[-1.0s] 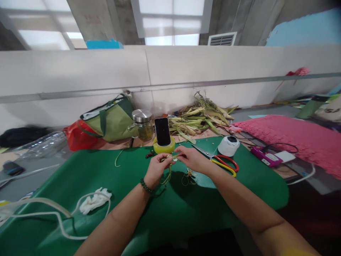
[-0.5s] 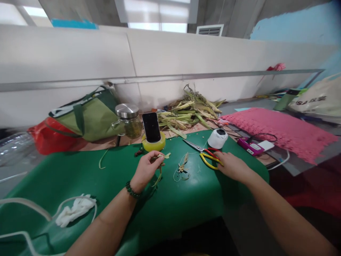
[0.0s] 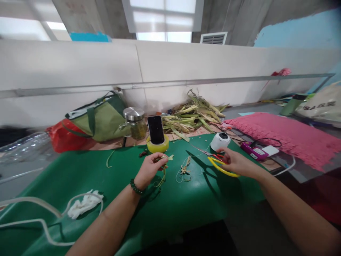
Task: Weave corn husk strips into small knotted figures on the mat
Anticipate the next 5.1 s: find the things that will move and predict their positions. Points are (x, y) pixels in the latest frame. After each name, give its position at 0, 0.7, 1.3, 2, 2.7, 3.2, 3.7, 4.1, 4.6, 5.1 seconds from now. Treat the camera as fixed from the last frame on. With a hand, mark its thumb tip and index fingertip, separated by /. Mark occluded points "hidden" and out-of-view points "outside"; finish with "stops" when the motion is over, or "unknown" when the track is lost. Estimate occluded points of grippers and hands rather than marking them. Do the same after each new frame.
scissors with red and yellow handles: (215, 159) (228, 176) (210, 183) (215, 173) (185, 159) (197, 159) (204, 158) stops
left hand: (171, 158)/(167, 160) (171, 160)/(167, 159) (172, 160)/(168, 160) (172, 163)/(167, 155) (177, 169)/(177, 166) (172, 163)/(169, 162) (172, 161)/(167, 161) (173, 162)/(168, 161) (170, 158)/(166, 158) (172, 160)/(165, 158)
right hand: (221, 166)/(215, 154) (220, 189)/(213, 174) (203, 197)/(208, 189) (210, 181)/(209, 176) (177, 162)/(179, 156) (202, 160)/(196, 154) (167, 158)/(168, 161) (169, 159)/(168, 161) (171, 158)/(168, 161) (170, 156)/(169, 159)

